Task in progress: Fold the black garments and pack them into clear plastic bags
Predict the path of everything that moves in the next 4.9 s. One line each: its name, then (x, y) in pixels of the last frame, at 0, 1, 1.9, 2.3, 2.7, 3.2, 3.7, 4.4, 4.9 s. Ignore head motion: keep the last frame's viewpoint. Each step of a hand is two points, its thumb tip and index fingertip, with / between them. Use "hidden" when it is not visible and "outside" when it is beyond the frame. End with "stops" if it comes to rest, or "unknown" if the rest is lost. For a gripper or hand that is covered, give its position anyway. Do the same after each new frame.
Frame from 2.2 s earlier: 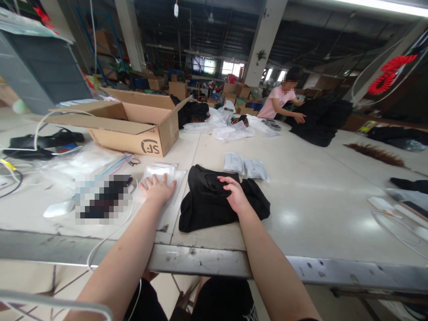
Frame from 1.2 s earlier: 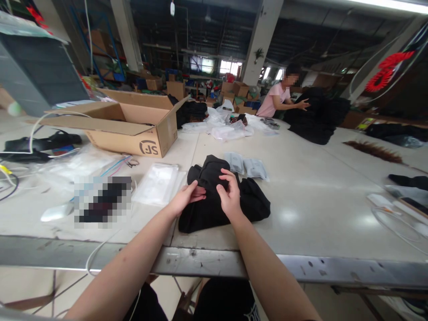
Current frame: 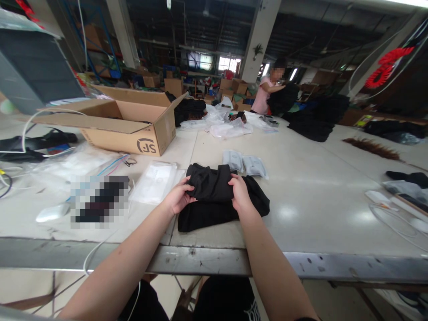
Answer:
black garment with white logo: (211, 184) (227, 183) (225, 190) (222, 201) (223, 199) (220, 195) (217, 194) (213, 201) (213, 201)
left hand: (195, 189)/(194, 178) (194, 190)/(192, 179) (189, 180)/(189, 179) (186, 177)/(184, 178) (186, 172)/(186, 172) (209, 202)/(206, 186) (208, 201)/(204, 186) (195, 184)/(195, 188) (193, 187)/(192, 193)
right hand: (230, 180)/(229, 173) (260, 178)/(266, 171) (260, 176)/(258, 180) (255, 179)/(259, 185) (264, 176)/(263, 175) (262, 171)/(261, 166) (227, 184)/(235, 172) (233, 171)/(234, 172) (241, 170)/(239, 166)

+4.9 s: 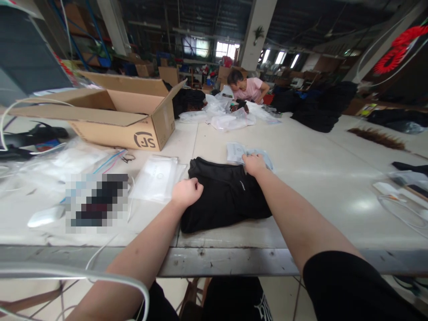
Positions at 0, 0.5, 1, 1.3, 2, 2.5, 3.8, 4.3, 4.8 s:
frosted plastic bag: (236, 152) (235, 145) (221, 170) (223, 170) (223, 171) (225, 171) (219, 169) (218, 174) (213, 179)
left hand: (197, 184)/(196, 189) (197, 183)/(197, 189) (197, 182)/(197, 187) (208, 190)/(210, 185) (214, 189)/(213, 189) (210, 185)/(211, 190) (207, 185)/(202, 185) (213, 190)/(210, 194) (197, 173)/(199, 167)
right hand: (246, 164)/(244, 160) (247, 139)/(243, 138) (219, 186)/(214, 185) (218, 187)/(211, 185) (219, 187)/(212, 186) (221, 185)/(215, 183) (230, 179)/(231, 177) (215, 190)/(211, 181) (222, 191)/(213, 178)

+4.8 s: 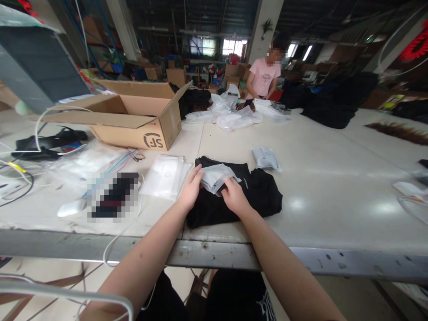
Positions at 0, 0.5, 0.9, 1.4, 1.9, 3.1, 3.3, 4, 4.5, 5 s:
black garment with white logo: (218, 179) (228, 189) (233, 177) (229, 180) (229, 178) (217, 175) (220, 180) (229, 175) (229, 185) (230, 185)
frosted plastic bag: (216, 177) (199, 171) (170, 171) (167, 172) (166, 172) stops
left hand: (201, 171)/(203, 166) (183, 173)/(182, 163) (161, 173)/(155, 161) (189, 173)/(182, 167) (186, 176)/(175, 169) (215, 186)/(210, 170) (209, 179)/(209, 173) (208, 180)/(203, 169) (200, 174)/(190, 164) (200, 173)/(200, 170)
right hand: (226, 188)/(216, 176) (239, 184)/(239, 187) (247, 179)/(249, 172) (238, 185)/(240, 173) (237, 185)/(240, 173) (228, 180)/(233, 166) (233, 178)/(233, 171) (251, 172)/(253, 167) (263, 175)/(266, 175) (267, 175)/(268, 174)

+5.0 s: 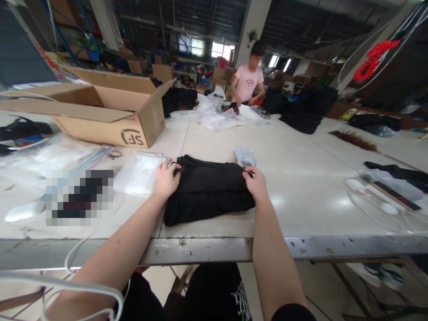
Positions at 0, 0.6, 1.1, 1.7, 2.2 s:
black garment with white logo: (211, 183) (207, 197) (210, 186) (209, 189) (206, 190)
left hand: (181, 172)/(181, 168) (178, 174)/(173, 175) (175, 158)/(169, 148) (195, 208)/(196, 182) (194, 195)/(193, 180)
right hand: (244, 173)/(246, 172) (241, 177)/(244, 179) (253, 168)/(255, 168) (218, 186)/(225, 176) (218, 186)/(226, 176)

